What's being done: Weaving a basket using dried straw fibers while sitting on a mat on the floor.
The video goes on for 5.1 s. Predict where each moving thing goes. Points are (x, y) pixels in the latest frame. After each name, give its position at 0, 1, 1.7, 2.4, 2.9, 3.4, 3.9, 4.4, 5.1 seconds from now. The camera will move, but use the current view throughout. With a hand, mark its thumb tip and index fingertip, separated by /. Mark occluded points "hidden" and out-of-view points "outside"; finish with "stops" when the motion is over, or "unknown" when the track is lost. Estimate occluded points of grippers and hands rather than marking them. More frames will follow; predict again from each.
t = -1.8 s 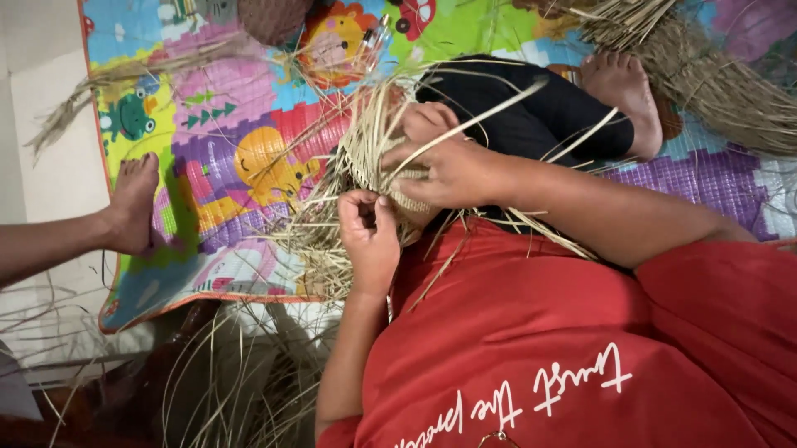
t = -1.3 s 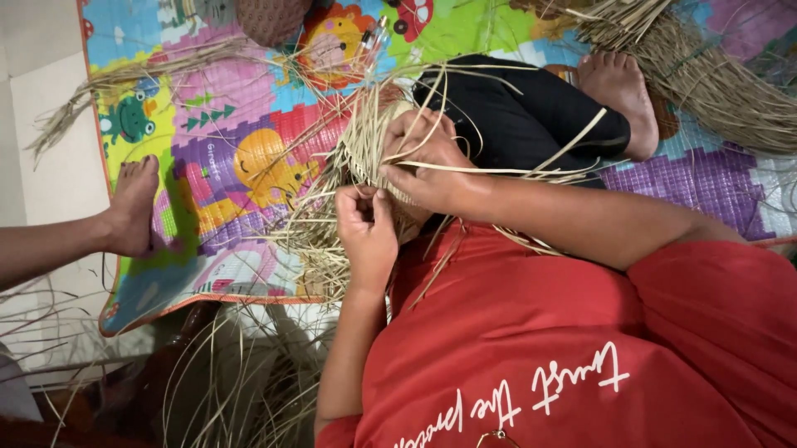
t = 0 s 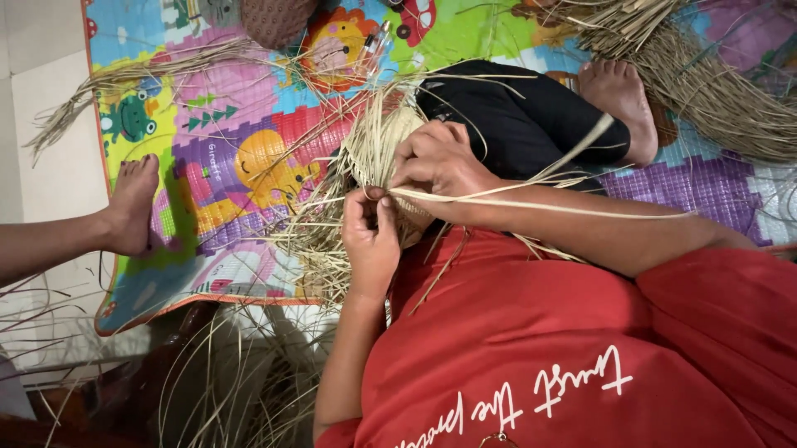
partly woven straw basket: (390, 168) (398, 177) (402, 177) (400, 176) (389, 174) (391, 180) (392, 172) (404, 171) (405, 176)
left hand: (385, 199)/(383, 196) (381, 200)/(384, 197) (385, 200)/(382, 199) (380, 198)/(374, 200) (379, 196)/(375, 196) (341, 191)/(340, 194) (307, 285)/(313, 276) (388, 193)/(387, 192) (379, 198)/(381, 200)
right hand: (394, 194)/(391, 187) (381, 168)/(377, 169) (364, 196)/(355, 200) (392, 147)/(401, 140) (381, 199)/(391, 185) (381, 187)/(387, 182) (387, 185)/(391, 183) (390, 188)/(393, 184) (378, 181)/(393, 178)

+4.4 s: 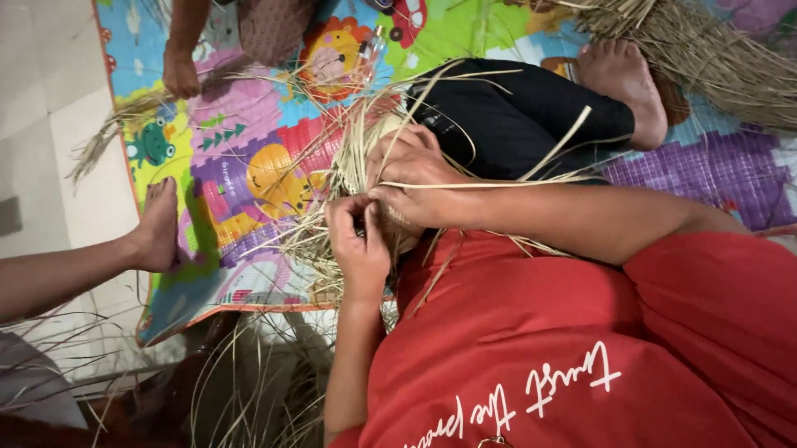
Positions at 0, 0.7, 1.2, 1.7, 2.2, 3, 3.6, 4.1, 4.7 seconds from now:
left hand: (370, 203)/(370, 202) (364, 208)/(367, 210) (370, 206)/(354, 204) (369, 209)/(365, 211) (365, 206)/(359, 209) (371, 204)/(364, 206) (370, 205)/(363, 207) (370, 207)/(372, 204) (365, 207)/(355, 210)
right hand: (371, 198)/(375, 193) (358, 193)/(374, 188) (343, 204)/(339, 205) (365, 210)/(359, 204) (369, 143)/(375, 135) (370, 196)/(385, 189) (365, 208)/(367, 203) (364, 181)/(367, 178) (345, 193)/(336, 198)

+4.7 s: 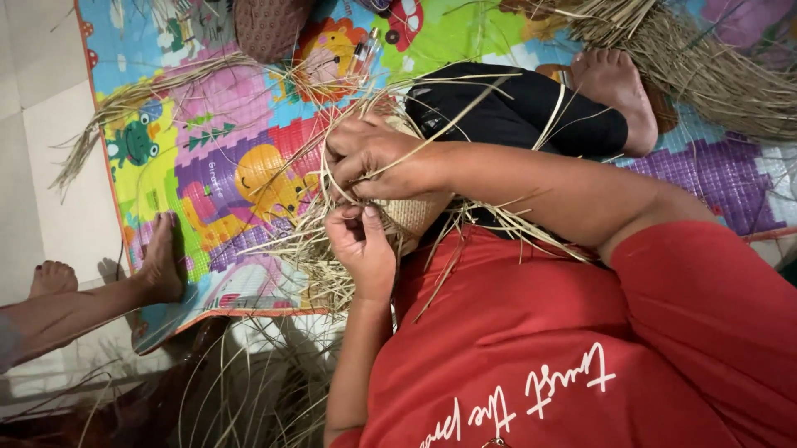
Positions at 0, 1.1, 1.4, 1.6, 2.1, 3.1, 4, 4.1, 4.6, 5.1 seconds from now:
partly woven straw basket: (396, 189) (397, 187) (394, 193) (387, 191) (381, 196) (384, 181) (388, 189) (390, 189) (390, 196) (376, 187)
left hand: (370, 209)/(359, 212) (369, 200)/(364, 203) (368, 202)/(362, 202) (366, 201)/(361, 204) (356, 202)/(352, 204) (369, 196)/(357, 184) (363, 202)/(368, 198) (361, 203)/(369, 197) (363, 203)/(356, 198) (363, 200)/(360, 203)
right hand: (350, 195)/(340, 200) (382, 143)/(386, 135) (377, 196)/(372, 175) (363, 204)/(367, 182) (366, 184)/(375, 174) (362, 185)/(377, 176) (366, 190)/(375, 181) (366, 186)/(375, 175) (334, 196)/(342, 187) (355, 214)/(364, 191)

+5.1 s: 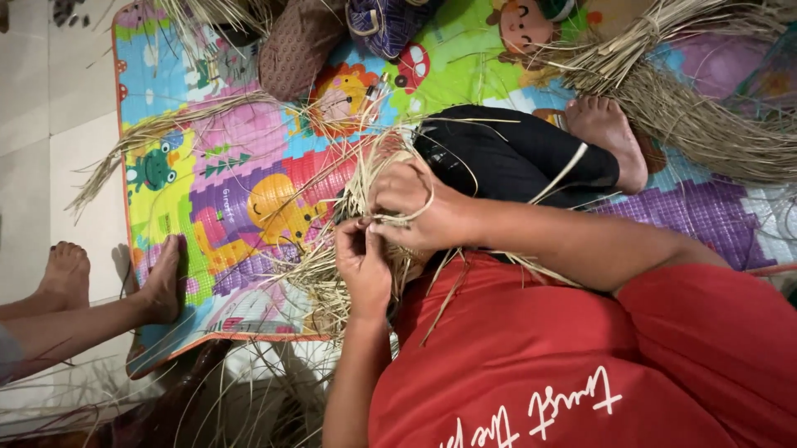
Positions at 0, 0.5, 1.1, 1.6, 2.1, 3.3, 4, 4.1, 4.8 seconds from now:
partly woven straw basket: (390, 212) (385, 213) (394, 223) (395, 219) (407, 215) (394, 219) (397, 219) (397, 219) (388, 216)
left hand: (376, 223)/(373, 225) (378, 223)/(374, 226) (372, 224)/(364, 227) (374, 224)/(369, 225) (373, 224)/(367, 226) (377, 223)/(372, 225) (377, 222)/(374, 226) (379, 221)/(375, 225) (203, 275)/(198, 291)
right hand: (369, 234)/(379, 214) (371, 225)/(381, 215) (378, 223)/(372, 209) (373, 221)/(377, 202) (399, 165)/(417, 173) (369, 217)/(391, 212) (376, 221)/(386, 214) (379, 214)/(392, 206) (369, 210)/(381, 204)

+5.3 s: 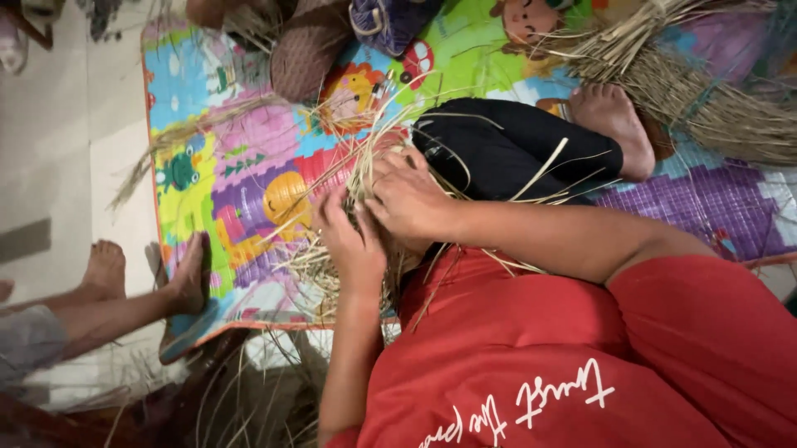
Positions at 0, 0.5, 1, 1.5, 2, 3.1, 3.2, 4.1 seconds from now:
partly woven straw basket: (384, 209) (396, 208) (396, 206) (391, 203) (392, 208) (409, 196) (411, 195) (421, 198)
left hand: (361, 202)/(346, 184) (346, 199)/(344, 189) (351, 199)/(345, 200) (391, 237)/(341, 211) (413, 244)/(357, 218) (427, 253)/(376, 216) (409, 241)/(380, 219) (407, 244)/(407, 218)
right hand: (366, 205)/(380, 199) (382, 166)/(384, 163) (397, 154)/(401, 154) (415, 156)/(408, 156) (429, 156)/(424, 167) (449, 160)/(425, 146) (446, 160)/(425, 143) (446, 163)/(431, 160)

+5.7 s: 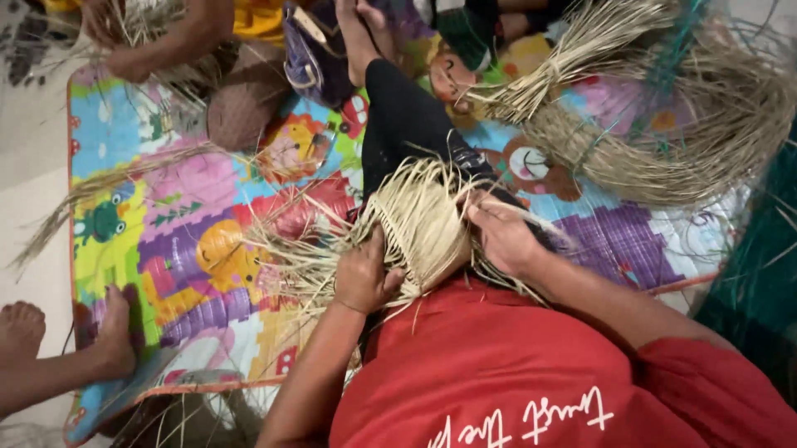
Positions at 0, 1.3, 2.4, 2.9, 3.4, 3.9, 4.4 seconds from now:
partly woven straw basket: (417, 228) (409, 225) (419, 227) (421, 222) (420, 217) (436, 210) (420, 210)
left hand: (403, 279)/(381, 229) (400, 272)/(378, 225) (399, 266)/(377, 225) (398, 261)/(379, 225) (397, 254)/(378, 227) (400, 265)/(384, 239) (409, 272)/(395, 236)
right hand: (468, 212)/(461, 209) (468, 190)/(460, 196) (431, 282)/(421, 274) (437, 261)/(438, 259) (442, 247)/(438, 240) (441, 238)/(437, 232) (435, 243)/(423, 228)

